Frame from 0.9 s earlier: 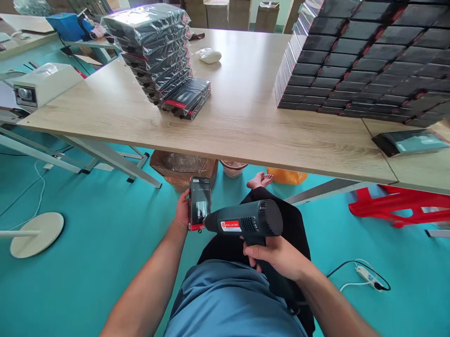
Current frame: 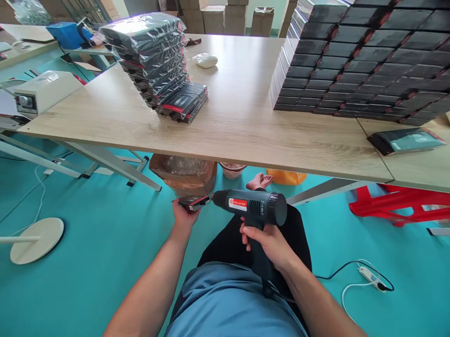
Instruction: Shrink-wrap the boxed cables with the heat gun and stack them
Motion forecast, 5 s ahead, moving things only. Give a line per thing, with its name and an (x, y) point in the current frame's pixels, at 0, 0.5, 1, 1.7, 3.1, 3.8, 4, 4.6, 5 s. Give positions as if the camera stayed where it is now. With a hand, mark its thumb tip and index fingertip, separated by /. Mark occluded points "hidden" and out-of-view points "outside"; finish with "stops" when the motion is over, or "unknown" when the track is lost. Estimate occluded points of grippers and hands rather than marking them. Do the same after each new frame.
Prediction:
black heat gun: (252, 206) (260, 207) (265, 206) (263, 219) (250, 202) (266, 196) (263, 196) (256, 199) (251, 204)
black boxed cable in shrink film: (194, 201) (192, 203) (193, 201) (191, 198) (199, 201) (206, 199) (204, 199) (206, 200) (202, 200)
left hand: (180, 197)/(187, 190) (182, 199)/(188, 192) (185, 198)/(190, 191) (182, 198)/(185, 189) (200, 206)/(205, 199) (199, 204)/(203, 196) stops
right hand: (242, 230)/(240, 224) (254, 231)/(248, 224) (261, 228)/(253, 222) (262, 241)/(255, 233) (250, 226)/(245, 221) (256, 215)/(252, 212) (261, 215)/(255, 212) (244, 224)/(241, 219) (243, 226)/(241, 221)

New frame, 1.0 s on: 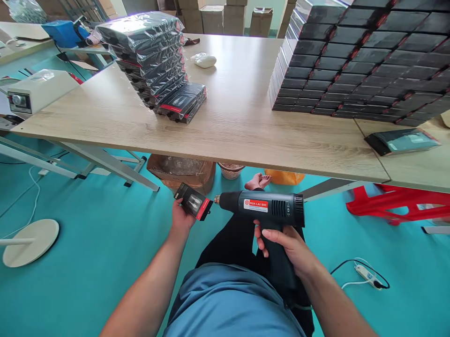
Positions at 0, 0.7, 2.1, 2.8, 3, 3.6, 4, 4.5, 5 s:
black heat gun: (266, 207) (263, 220) (251, 203) (267, 197) (264, 197) (257, 200) (251, 205) (262, 202) (241, 203)
black boxed cable in shrink film: (193, 201) (191, 199) (199, 202) (206, 200) (204, 199) (206, 200) (202, 200) (206, 198) (195, 202)
left hand: (185, 198)/(190, 192) (182, 198)/(185, 189) (200, 206)/(205, 199) (199, 204)/(203, 196) (199, 204)/(203, 196) (200, 205)/(204, 196) (200, 204)/(205, 195) (199, 203)/(202, 196) (198, 207)/(203, 198)
right hand: (261, 229)/(254, 223) (262, 242)/(255, 234) (250, 227)/(245, 221) (257, 216)/(253, 213) (261, 216)/(256, 213) (245, 224)/(242, 220) (244, 227)/(241, 222) (250, 225)/(248, 220) (236, 226)/(236, 223)

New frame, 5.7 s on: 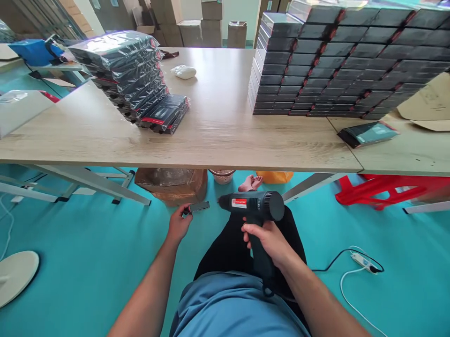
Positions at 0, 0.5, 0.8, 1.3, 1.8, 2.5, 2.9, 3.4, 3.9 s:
black heat gun: (253, 205) (232, 217) (238, 233) (246, 209) (245, 216) (245, 220) (239, 209) (241, 227) (237, 195)
black boxed cable in shrink film: (196, 208) (191, 218) (189, 216) (189, 226) (191, 220) (189, 217) (187, 216) (190, 217) (193, 222)
left hand: (191, 215)/(193, 206) (182, 210)/(183, 207) (179, 207)/(184, 202) (185, 208)/(199, 206) (183, 203)/(198, 203) (178, 205)/(191, 204) (173, 212)/(183, 206) (186, 214)/(188, 210) (188, 219)/(190, 211)
right hand: (243, 229)/(242, 225) (229, 245)/(229, 240) (239, 262)/(238, 257) (240, 230)/(239, 228) (245, 242)/(245, 239) (248, 239)/(245, 236) (232, 235)/(231, 231) (239, 253)/(239, 249) (232, 217)/(231, 216)

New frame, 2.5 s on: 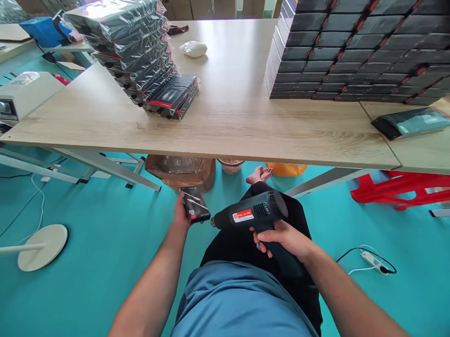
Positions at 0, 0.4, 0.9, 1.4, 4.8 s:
black heat gun: (253, 213) (247, 201) (248, 220) (245, 187) hidden
black boxed cable in shrink film: (174, 93) (174, 93) (174, 93) (174, 93) (111, 44)
left hand: (185, 193)/(197, 193) (179, 199)/(189, 194) (193, 202)/(195, 198) (194, 208)/(196, 199) (152, 104)/(139, 78)
right hand: (256, 232)/(252, 229) (239, 228)/(238, 223) (246, 247)/(245, 242) (240, 209)/(238, 208) unknown

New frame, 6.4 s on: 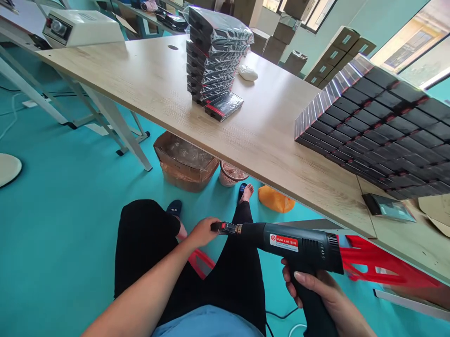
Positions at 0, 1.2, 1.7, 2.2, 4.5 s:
black heat gun: (295, 245) (281, 235) (281, 251) (271, 247) (244, 248)
black boxed cable in shrink film: (224, 228) (214, 224) (208, 219) (202, 213) (200, 218)
left hand: (219, 232)/(223, 228) (213, 232)/(215, 222) unknown
right hand: (292, 266)/(284, 263) (278, 254)/(271, 251) (282, 274)/(272, 269) (273, 273)/(262, 267) (241, 271)/(243, 273)

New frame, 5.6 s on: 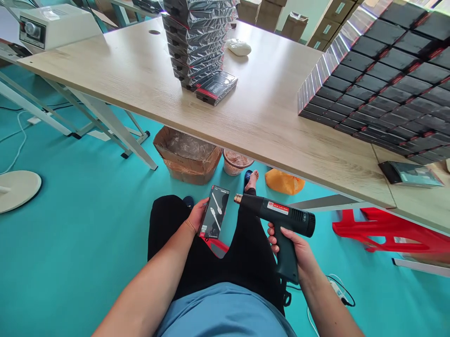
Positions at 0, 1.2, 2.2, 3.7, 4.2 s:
black heat gun: (281, 214) (277, 203) (252, 213) (265, 188) (256, 218)
black boxed cable in shrink film: (214, 213) (212, 209) (214, 211) (212, 205) (210, 203)
left hand: (210, 197)/(222, 204) (206, 198)/(220, 199) (210, 199)/(217, 203) (204, 196)/(217, 197) (203, 194)/(216, 194)
right hand: (279, 227)/(271, 225) (272, 218)/(267, 215) (249, 235)/(247, 233) (254, 211)/(255, 210) (254, 244)/(256, 245)

